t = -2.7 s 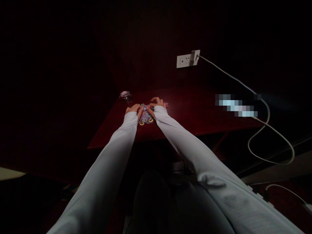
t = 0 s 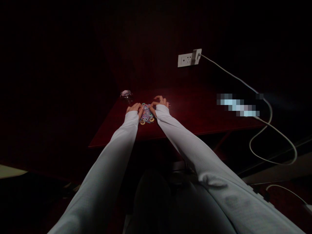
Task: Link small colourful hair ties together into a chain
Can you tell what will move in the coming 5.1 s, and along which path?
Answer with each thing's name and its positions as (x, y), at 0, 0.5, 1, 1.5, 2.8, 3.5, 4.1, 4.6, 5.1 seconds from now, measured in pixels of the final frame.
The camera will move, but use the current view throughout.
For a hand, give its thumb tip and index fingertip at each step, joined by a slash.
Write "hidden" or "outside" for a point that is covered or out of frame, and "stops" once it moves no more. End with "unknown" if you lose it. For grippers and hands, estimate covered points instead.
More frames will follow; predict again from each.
small pink hair tie: hidden (152, 105) (153, 105) (154, 105) hidden hidden (168, 100) (166, 104) hidden
left hand: (141, 108)/(142, 111) (141, 108)/(142, 111) (141, 107)/(142, 110) (141, 107)/(142, 111) (142, 106)/(143, 110) (141, 106)/(143, 110) (138, 105)/(139, 109) (132, 105)/(134, 107) (136, 107)/(139, 104)
right hand: (150, 107)/(150, 109) (152, 106)/(152, 108) (153, 105)/(153, 107) (155, 104)/(155, 106) (148, 103)/(148, 107) (147, 104)/(148, 106) (169, 99)/(168, 102) (175, 96)/(172, 100) (153, 107)/(149, 104)

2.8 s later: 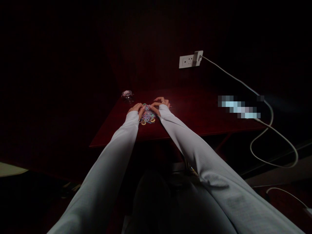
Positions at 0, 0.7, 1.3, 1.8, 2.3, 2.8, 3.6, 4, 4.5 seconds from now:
left hand: (143, 107)/(144, 111) (142, 106)/(143, 110) (139, 105)/(140, 109) (133, 105)/(134, 107) (137, 107)/(140, 104) (148, 116)/(145, 105) (144, 113)/(144, 107) (142, 110)/(143, 108) (138, 106)/(139, 105)
right hand: (149, 104)/(149, 107) (148, 104)/(149, 106) (170, 100)/(169, 102) (176, 97)/(173, 100) (154, 108)/(150, 104) (155, 111)/(149, 105) (156, 108)/(151, 104) (156, 106)/(152, 105) (155, 106)/(152, 107)

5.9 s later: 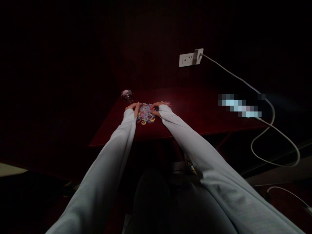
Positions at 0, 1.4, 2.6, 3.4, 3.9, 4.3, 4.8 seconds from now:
left hand: (138, 101)/(141, 104) (141, 106)/(143, 108) (143, 106)/(144, 109) (138, 102)/(139, 108) (143, 108)/(144, 105) (143, 108)/(143, 107) (141, 107)/(143, 103)
right hand: (149, 112)/(149, 110) (146, 111)/(145, 111) (146, 108)/(145, 109) (149, 107)/(147, 104) (148, 112)/(146, 108) (148, 105)/(146, 105) (147, 104)/(146, 104)

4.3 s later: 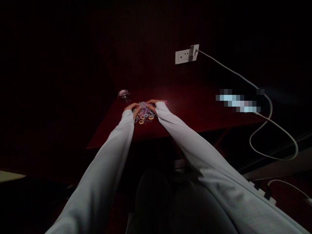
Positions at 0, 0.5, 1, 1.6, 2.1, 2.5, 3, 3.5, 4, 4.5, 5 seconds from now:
left hand: (140, 107)/(140, 107) (138, 107)/(140, 103) (137, 105)/(140, 107) (122, 95)/(132, 101) (122, 96)/(132, 101) (125, 97)/(134, 103) (126, 95)/(135, 105) unknown
right hand: (145, 105)/(143, 104) (144, 104)/(143, 103) (144, 107)/(144, 108) (140, 114)/(138, 112) (148, 108)/(147, 107) (145, 109)/(145, 109) (144, 110)/(146, 109) (143, 109)/(145, 109) (142, 108)/(145, 109) stops

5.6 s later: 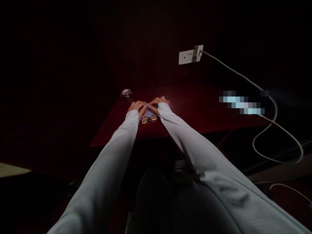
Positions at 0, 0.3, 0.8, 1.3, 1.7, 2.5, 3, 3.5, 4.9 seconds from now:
right hand: (144, 105)/(147, 107) (146, 103)/(148, 105) (144, 105)/(146, 106) (144, 106)/(147, 106) (145, 105)/(149, 107) (145, 105)/(149, 108) (146, 105)/(149, 108) (147, 104)/(150, 108) (152, 104)/(153, 107)

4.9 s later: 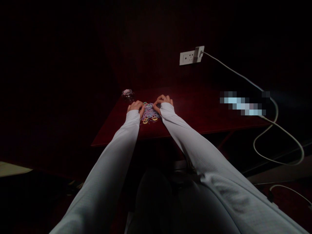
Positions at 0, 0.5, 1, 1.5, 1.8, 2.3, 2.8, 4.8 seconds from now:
small pink hair tie: hidden (154, 105) (155, 104) (156, 103) (156, 103) (154, 104) (152, 104) (169, 99)
left hand: (143, 106)/(145, 108) (143, 105)/(145, 108) (142, 106)/(144, 108) (143, 106)/(144, 108) (142, 105)/(144, 108) (143, 106)/(145, 109) (143, 105)/(144, 109) (135, 100)/(138, 108)
right hand: (153, 104)/(153, 107) (154, 104)/(155, 106) (156, 102)/(156, 105) (159, 101)/(159, 104) (157, 101)/(157, 104) (146, 106)/(149, 109) (150, 103)/(150, 106) (173, 99)/(172, 103)

